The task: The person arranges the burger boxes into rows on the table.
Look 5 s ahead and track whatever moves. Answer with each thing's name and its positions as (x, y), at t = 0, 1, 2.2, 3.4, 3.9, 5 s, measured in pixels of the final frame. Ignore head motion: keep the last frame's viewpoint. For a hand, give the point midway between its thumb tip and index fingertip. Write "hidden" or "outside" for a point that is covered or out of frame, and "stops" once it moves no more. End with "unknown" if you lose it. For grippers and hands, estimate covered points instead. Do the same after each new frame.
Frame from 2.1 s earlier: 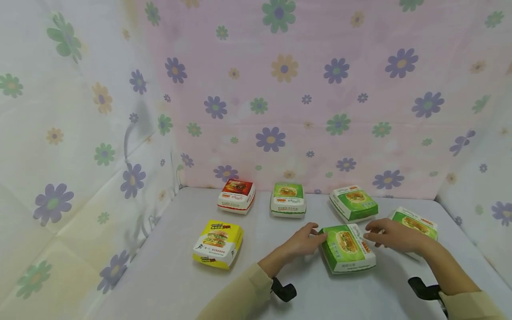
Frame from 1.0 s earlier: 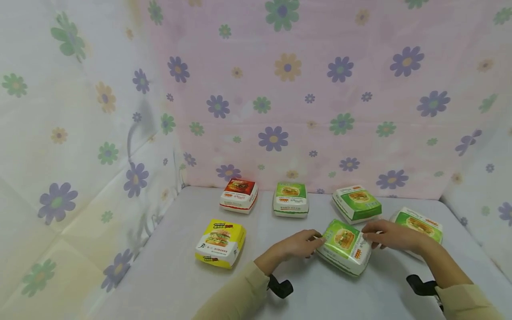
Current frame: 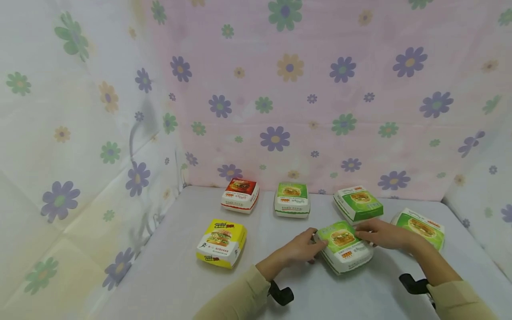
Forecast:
green and white burger box: (344, 246) (338, 245) (302, 245) (291, 251) stops
left hand: (318, 237) (315, 239) (281, 239) (268, 241) (273, 229) (320, 212)
right hand: (348, 235) (351, 246) (314, 247) (309, 251) (326, 244) (367, 210)

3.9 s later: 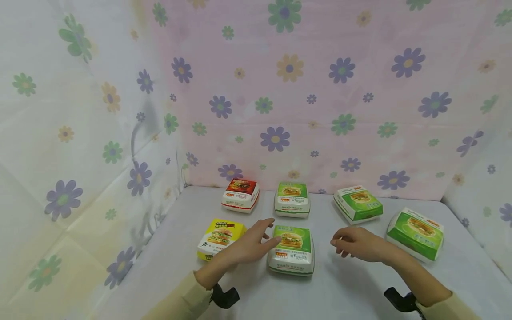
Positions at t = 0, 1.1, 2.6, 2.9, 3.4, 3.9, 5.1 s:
left hand: (273, 228) (320, 211) (335, 208) (333, 205) (334, 206) (327, 199) (326, 204)
right hand: (325, 243) (366, 210) (366, 205) (367, 202) (363, 193) (366, 207) (361, 208)

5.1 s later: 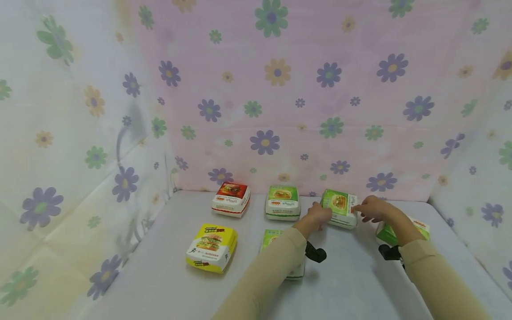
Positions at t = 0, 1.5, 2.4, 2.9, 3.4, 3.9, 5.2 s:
left hand: (316, 206) (324, 212) (326, 209) (324, 206) (322, 200) (332, 206) (375, 228)
right hand: (351, 210) (347, 203) (345, 206) (346, 204) (354, 200) (374, 206) (419, 222)

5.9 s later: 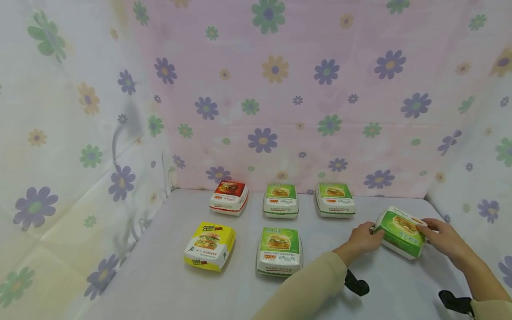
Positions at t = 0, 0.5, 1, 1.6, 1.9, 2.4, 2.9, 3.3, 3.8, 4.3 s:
green and white burger box: (401, 232) (398, 231) (387, 230) (364, 237) (356, 240) (354, 241) (353, 241) stops
left hand: (375, 229) (371, 229) (360, 230) (340, 245) (331, 246) (330, 244) (324, 231) (328, 235) (333, 241) (332, 242)
right hand: (414, 222) (412, 221) (400, 219) (373, 226) (364, 229) (362, 230) (364, 243) (367, 232) (360, 236) (363, 229)

